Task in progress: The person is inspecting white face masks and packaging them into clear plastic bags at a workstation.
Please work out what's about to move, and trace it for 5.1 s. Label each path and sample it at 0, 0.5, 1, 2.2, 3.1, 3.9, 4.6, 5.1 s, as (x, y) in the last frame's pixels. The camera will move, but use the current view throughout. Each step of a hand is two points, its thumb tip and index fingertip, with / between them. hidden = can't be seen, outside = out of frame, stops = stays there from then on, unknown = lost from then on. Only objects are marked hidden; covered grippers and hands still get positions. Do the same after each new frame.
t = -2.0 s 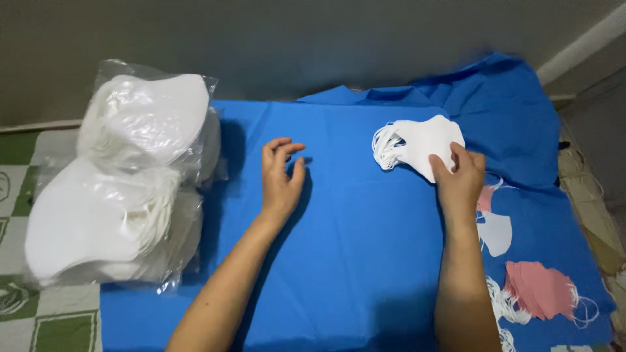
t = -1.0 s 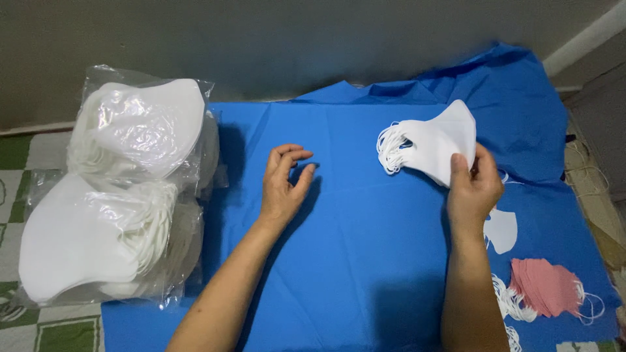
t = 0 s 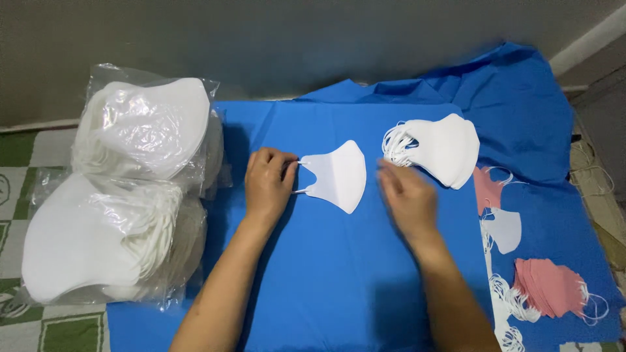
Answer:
white face mask: (446, 149) (445, 145) (446, 144) (338, 172) (338, 166) (338, 166) (338, 166) hidden
white face mask: hidden hidden hidden (443, 147) (443, 147) (444, 145) (364, 174) (338, 176)
left hand: (295, 165)/(294, 160) (293, 163)/(295, 156) (292, 162)/(294, 156) (292, 163)/(292, 156) (300, 167)/(296, 156) (296, 165)/(296, 156) (328, 183)/(322, 166) (297, 168)/(299, 160)
right hand: (379, 174)/(379, 162) (440, 159)/(467, 148) (447, 161)/(477, 138) (357, 181)/(359, 159) (455, 157)/(471, 148) (447, 162)/(479, 139) (385, 187)/(400, 152) (356, 187)/(356, 162)

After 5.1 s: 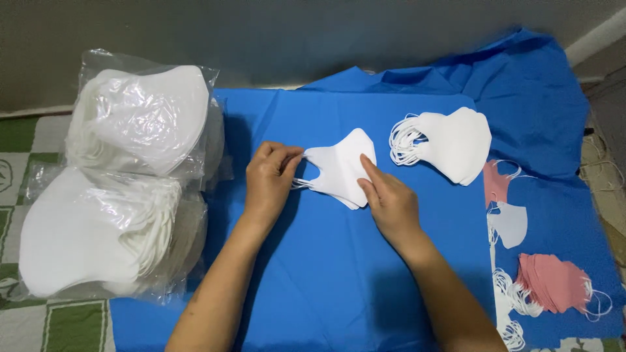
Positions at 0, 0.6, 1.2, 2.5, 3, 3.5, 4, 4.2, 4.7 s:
white face mask: (457, 144) (457, 144) (453, 142) (344, 170) stops
white face mask: hidden hidden hidden (453, 145) (453, 145) (453, 145) (452, 142) (453, 141) (470, 138)
right hand: (361, 181)/(362, 154) (459, 154)/(472, 142) (450, 158)/(475, 145) (360, 181)/(368, 154) (386, 167)/(390, 155) (445, 158)/(475, 146) (444, 159)/(464, 153) (447, 158)/(460, 156) (465, 158)/(476, 150)

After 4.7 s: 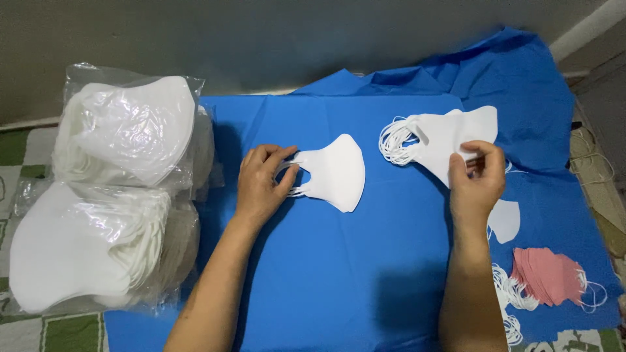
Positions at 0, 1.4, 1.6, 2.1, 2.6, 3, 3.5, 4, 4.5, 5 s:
white face mask: (456, 138) (326, 177) (328, 178) (333, 175) (333, 175) (333, 175) (333, 175) (333, 175) hidden hidden
white face mask: hidden (444, 145) (444, 145) (444, 145) (439, 144) (445, 144) (416, 163) (362, 173) (333, 173) (334, 173)
left hand: (294, 167)/(295, 150) (287, 170)/(293, 157) (287, 171)/(294, 158) (299, 168)/(293, 144) (296, 166)/(295, 150) (296, 167)/(295, 151) (305, 174)/(299, 140) (310, 175)/(310, 159) (304, 179)/(293, 148) (291, 172)/(292, 157)
right hand: (455, 156)/(465, 148) (352, 174)/(352, 157) (354, 176)/(354, 162) (438, 157)/(469, 147) (437, 158)/(457, 157) (451, 164)/(466, 137) (441, 167)/(458, 148) (398, 176)/(416, 144) (354, 180)/(354, 159) (353, 182)/(353, 163)

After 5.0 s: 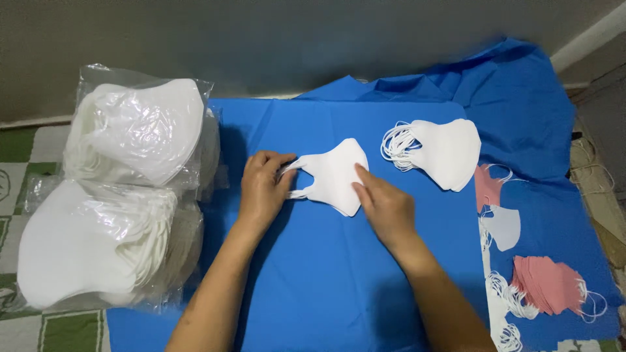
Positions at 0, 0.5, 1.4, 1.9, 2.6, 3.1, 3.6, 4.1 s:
white face mask: (447, 153) (447, 153) (402, 171) (341, 175) stops
white face mask: hidden hidden (447, 150) (447, 150) (447, 150) (447, 150) (447, 153) (435, 158)
left hand: (293, 174)/(295, 159) (299, 171)/(297, 154) (333, 194)/(302, 134) (297, 166)/(297, 158) (293, 172)/(296, 164) (298, 168)/(296, 156) (295, 167)/(295, 157) (300, 169)/(299, 154)
right hand: (355, 185)/(356, 166) (443, 163)/(473, 153) (423, 182)/(455, 150) (365, 186)/(383, 152) (365, 183)/(366, 167) (441, 164)/(469, 156) (443, 164)/(451, 166) (445, 167)/(465, 162)

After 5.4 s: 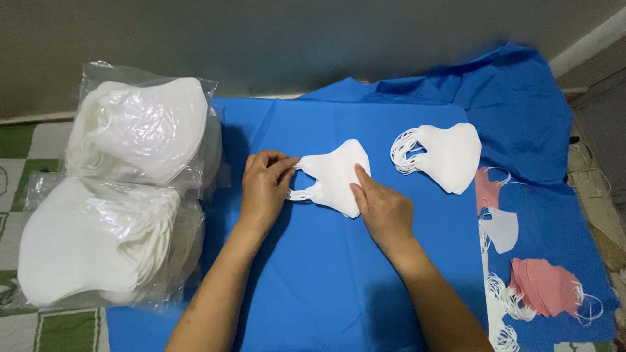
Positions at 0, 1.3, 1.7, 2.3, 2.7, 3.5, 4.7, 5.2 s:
white face mask: (450, 156) (455, 152) (404, 179) (342, 181) (340, 180) (343, 174) (343, 174) hidden
white face mask: hidden hidden (457, 156) (457, 156) (457, 156) (457, 156) (390, 195) (348, 184)
left hand: (292, 172)/(296, 163) (298, 172)/(298, 152) (330, 191)/(303, 137) (295, 173)/(298, 158) (294, 174)/(299, 161) (296, 174)/(298, 158) (341, 226)/(333, 164) (298, 173)/(301, 160)
right hand: (353, 184)/(357, 164) (456, 164)/(469, 157) (425, 183)/(428, 163) (364, 187)/(361, 167) (354, 187)/(353, 170) (448, 166)/(478, 160) (401, 204)/(417, 169) (366, 187)/(374, 156)

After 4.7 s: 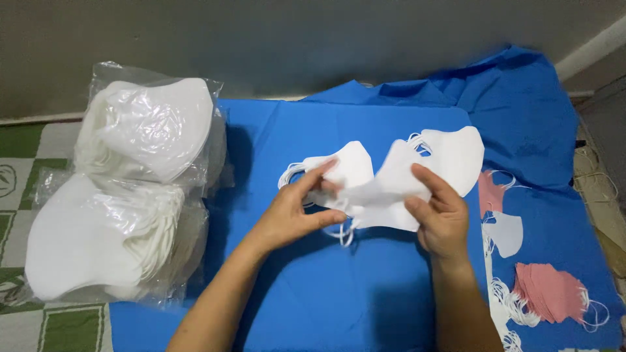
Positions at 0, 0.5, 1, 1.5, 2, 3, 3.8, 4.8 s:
white face mask: (393, 192) (353, 179) (349, 177) (360, 172) (360, 172) (360, 172) hidden hidden
white face mask: (455, 156) (455, 156) (455, 156) (455, 156) (454, 156) (379, 179) (341, 179) (344, 182)
left hand: (344, 224)/(337, 163) (302, 172)/(305, 159) (300, 177)/(306, 161) (304, 172)/(304, 152) (302, 171)/(303, 154) (340, 195)/(339, 162) (302, 180)/(307, 160) (309, 178)/(306, 156)
right hand: (403, 204)/(420, 169) (369, 186)/(377, 156) (362, 188)/(365, 168) (452, 169)/(479, 160) (450, 169)/(472, 162) (411, 188)/(415, 166) (363, 188)/(362, 170) (455, 173)/(481, 163)

